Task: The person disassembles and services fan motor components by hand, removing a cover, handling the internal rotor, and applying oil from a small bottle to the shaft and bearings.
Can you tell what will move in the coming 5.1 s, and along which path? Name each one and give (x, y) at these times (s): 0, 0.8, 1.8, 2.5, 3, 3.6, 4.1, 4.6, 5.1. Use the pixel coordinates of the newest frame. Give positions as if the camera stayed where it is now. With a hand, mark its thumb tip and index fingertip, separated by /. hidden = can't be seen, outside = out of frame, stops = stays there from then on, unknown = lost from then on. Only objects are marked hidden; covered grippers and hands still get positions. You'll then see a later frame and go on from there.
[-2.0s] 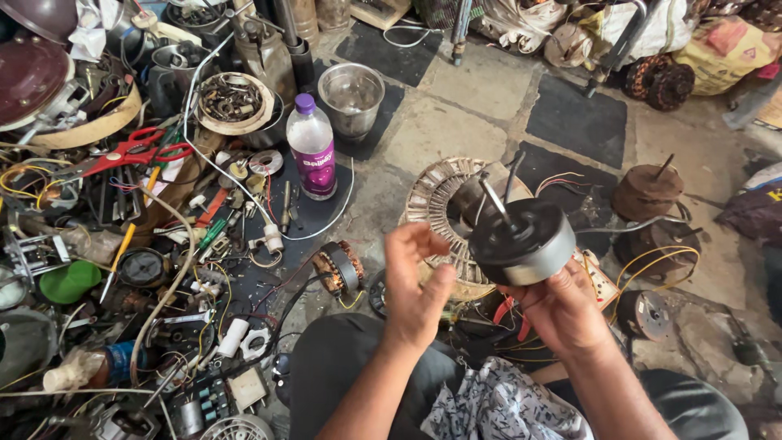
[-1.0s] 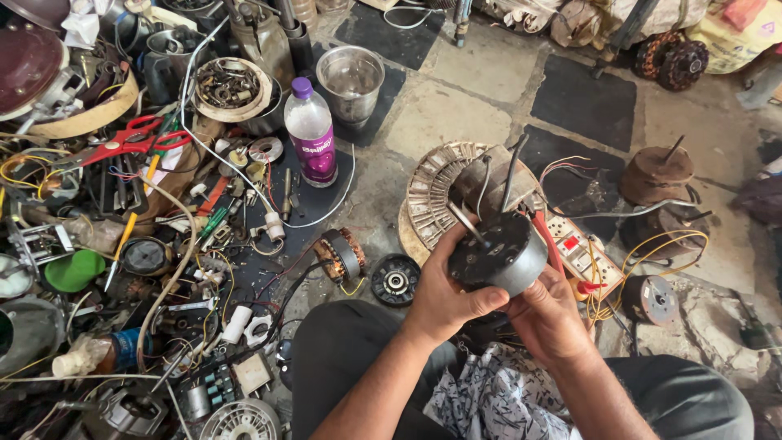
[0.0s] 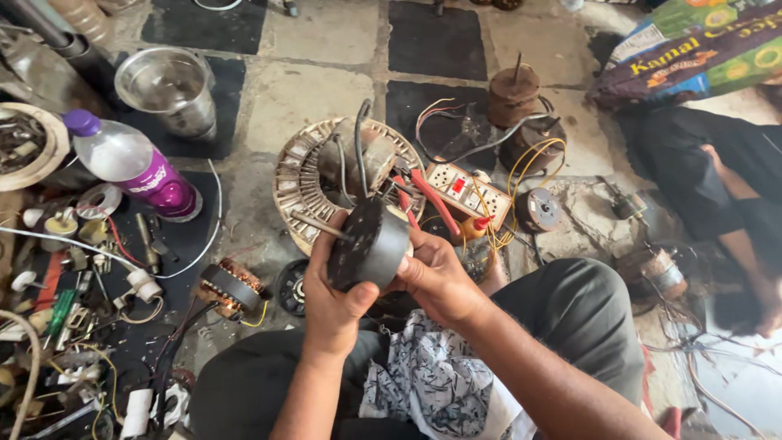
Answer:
black motor end cover: (368, 247) (279, 222) (278, 222) (306, 212) stops
grey metal rotor with shaft: (398, 263) (418, 256) (473, 319) (469, 319) (462, 317) (456, 323) (410, 365) (430, 376) (426, 381)
left hand: (368, 289)/(345, 214) (243, 242)/(271, 211) (218, 228)/(286, 216) (311, 256)/(313, 261) (367, 299)/(363, 294) (410, 312)/(403, 299) (437, 366)/(421, 360) (452, 383)/(431, 354) (446, 386)/(425, 359)
right hand: (402, 260)/(377, 235) (418, 271)/(411, 245) (502, 299)/(464, 306) (495, 305)/(459, 312) (488, 301)/(454, 300) (488, 310)/(453, 299) (515, 312)/(520, 296) (578, 250)/(608, 227) (534, 235)/(564, 194)

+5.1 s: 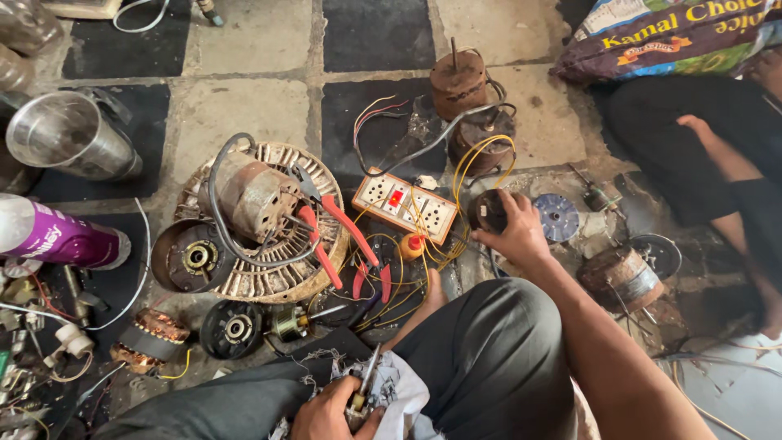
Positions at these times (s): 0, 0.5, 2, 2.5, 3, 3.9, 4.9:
grey metal rotor with shaft: (358, 408) hidden hidden hidden (322, 393) (138, 364) (211, 337)
rusty motor end cover with brass-coloured bearing: (491, 211) (541, 206) (109, 331) (116, 330) (122, 322) (134, 324) (145, 318)
left hand: (377, 412)/(359, 383) (356, 415)/(339, 398) (16, 373)/(101, 310) (25, 371)/(107, 308) (35, 358)/(107, 300) (60, 353)/(136, 295) (100, 336)/(142, 303)
right hand: (474, 237)/(504, 188) (597, 186)/(511, 182) outside/(332, 434) outside/(330, 432) outside/(318, 363) (130, 407)/(125, 320) (200, 378)/(206, 303)

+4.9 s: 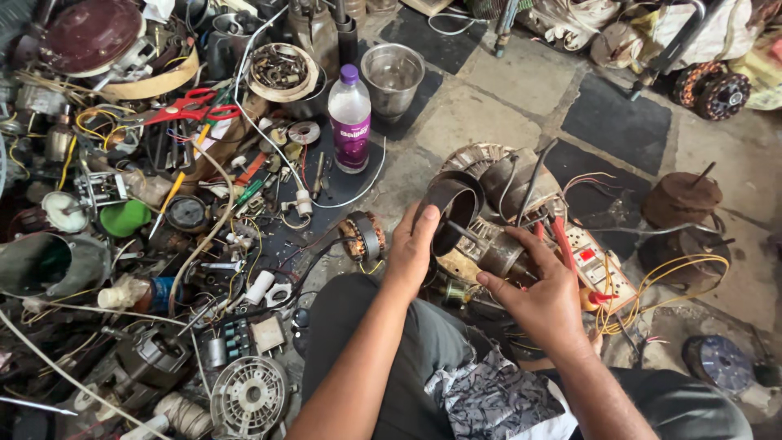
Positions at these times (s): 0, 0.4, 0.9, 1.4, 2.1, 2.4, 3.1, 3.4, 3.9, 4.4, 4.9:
grey metal rotor with shaft: (502, 254) (508, 253) (508, 255) (509, 260) (504, 258) (498, 251) (508, 253) (509, 259) (549, 281) (580, 266) (521, 294)
rusty motor end cover with brass-coloured bearing: (450, 214) (452, 215) (452, 215) (458, 227) (461, 233) (475, 234) (488, 237) (542, 277) (585, 309) (595, 296) (565, 325)
left hand: (429, 207)/(442, 204) (438, 210)/(450, 200) (431, 208)/(450, 202) (444, 217)/(455, 211) (444, 224)/(457, 213) (466, 239)/(479, 224) (486, 249)/(490, 225) (575, 347)/(503, 237) (630, 378)/(580, 262) (550, 359)/(507, 282) (610, 390)/(569, 284)
right hand: (481, 276)/(508, 231) (487, 268)/(510, 233) (489, 267)/(510, 236) (491, 276)/(513, 243) (482, 274)/(502, 242) (477, 264)/(495, 242) (496, 265)/(494, 247) (578, 304)/(540, 265) (612, 308)/(577, 280) (649, 309)/(603, 277) (585, 333)/(560, 312)

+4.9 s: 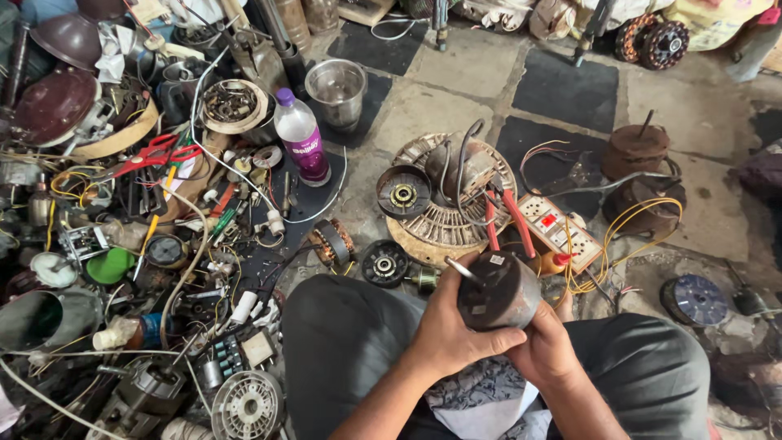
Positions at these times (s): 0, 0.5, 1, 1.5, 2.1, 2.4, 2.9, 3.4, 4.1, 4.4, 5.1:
grey metal rotor with shaft: (464, 273) (463, 271) (533, 308) (495, 355) (449, 359) stops
rusty motor end cover with brass-coloured bearing: (497, 292) (490, 290) (289, 204) (332, 219) (345, 195) (357, 197) (382, 198) (407, 207) (409, 214) (405, 212) (429, 218)
greenish rotor with shaft: (426, 281) (426, 281) (426, 281) (426, 281) (426, 281) (426, 281) (448, 272) (507, 227) (455, 230) (456, 233) (451, 236)
left hand: (522, 340)/(484, 253) (511, 329)/(480, 256) (261, 221)/(287, 195) (288, 221)/(345, 208) (299, 201)/(350, 189) (311, 195)/(366, 189) (341, 190)/(384, 185) (374, 195)/(408, 194) (383, 203)/(408, 194) (387, 205)/(406, 191) (418, 222)/(429, 198)
right hand: (527, 297)/(504, 282) (527, 296)/(501, 285) (548, 305)/(531, 289) (490, 368)/(488, 335) (456, 313)/(461, 279) (427, 309)/(426, 267) (437, 289)/(456, 254) (481, 241)/(508, 205) (432, 247)/(457, 206) (449, 251)/(467, 209) (443, 247)/(456, 224)

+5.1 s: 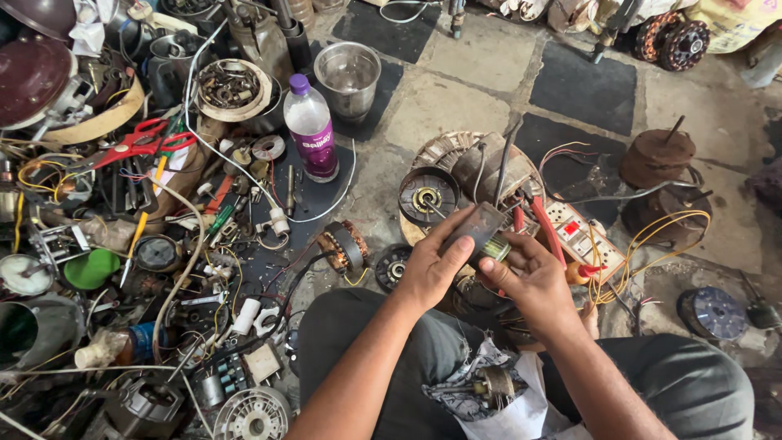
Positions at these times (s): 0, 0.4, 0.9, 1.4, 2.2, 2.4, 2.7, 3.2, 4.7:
rusty motor end cover with brass-coloured bearing: (473, 231) (487, 244) (495, 258) (500, 251) (483, 261) (480, 259) (436, 241) (368, 205) (376, 209)
greenish rotor with shaft: (494, 251) (458, 218) (469, 228) (469, 219) (452, 233) (449, 233) (490, 281) (491, 306) (452, 295)
left hand: (468, 238)/(473, 209) (493, 278)/(447, 200) (506, 300)/(461, 216) (440, 270)/(415, 236) (492, 300)/(465, 234) (482, 292)/(460, 234) (417, 246)/(428, 223) (317, 216)/(387, 197) (330, 222)/(393, 210)
right hand: (487, 264)/(496, 236) (513, 273)/(500, 243) (531, 290)/(507, 258) (532, 285)/(512, 246) (514, 294)/(500, 261) (514, 294)/(502, 264) (493, 299)/(506, 270) (490, 326)/(491, 287) (495, 176)/(526, 148)

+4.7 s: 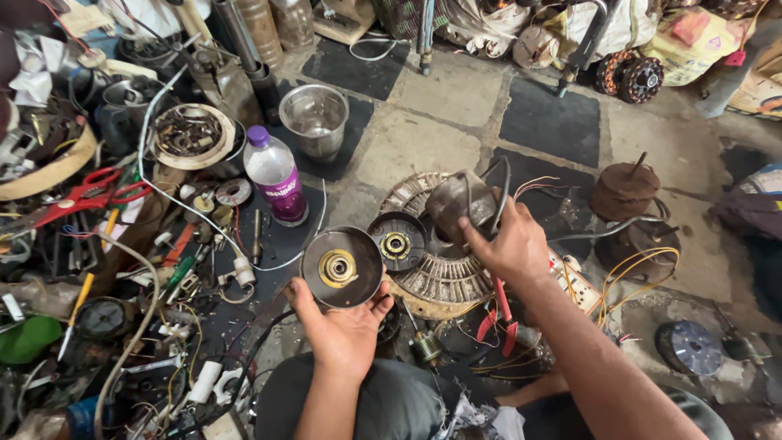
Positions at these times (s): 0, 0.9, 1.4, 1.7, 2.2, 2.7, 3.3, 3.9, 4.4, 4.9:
black motor end cover: (397, 241) (397, 241) (397, 241) (397, 241) (397, 241) (397, 241) (408, 248) (668, 346) (646, 349) (646, 349)
rusty motor end cover with brass-coloured bearing: (341, 266) (342, 272) (353, 277) (362, 249) (407, 198) (415, 190) (347, 181) (409, 197) (415, 202) (435, 203)
rusty motor with grey cable: (462, 205) (491, 158) (513, 160) stops
left hand: (291, 285)/(361, 266) (295, 288)/(348, 258) (301, 279)/(361, 255) (313, 252)/(371, 228) (370, 193)/(413, 185) (384, 192)/(414, 174) (317, 192)/(327, 169) (366, 193)/(409, 186) (374, 197)/(418, 194) (398, 198)/(430, 193)
right hand: (466, 224)/(497, 193) (536, 59)/(530, 65) (613, 89)/(622, 90) (621, 264)/(626, 250) (558, 340)/(561, 299) (581, 334)/(575, 307) (415, 289)/(427, 258) (666, 365)/(688, 366) (609, 341)/(593, 328) (549, 301)/(568, 302)

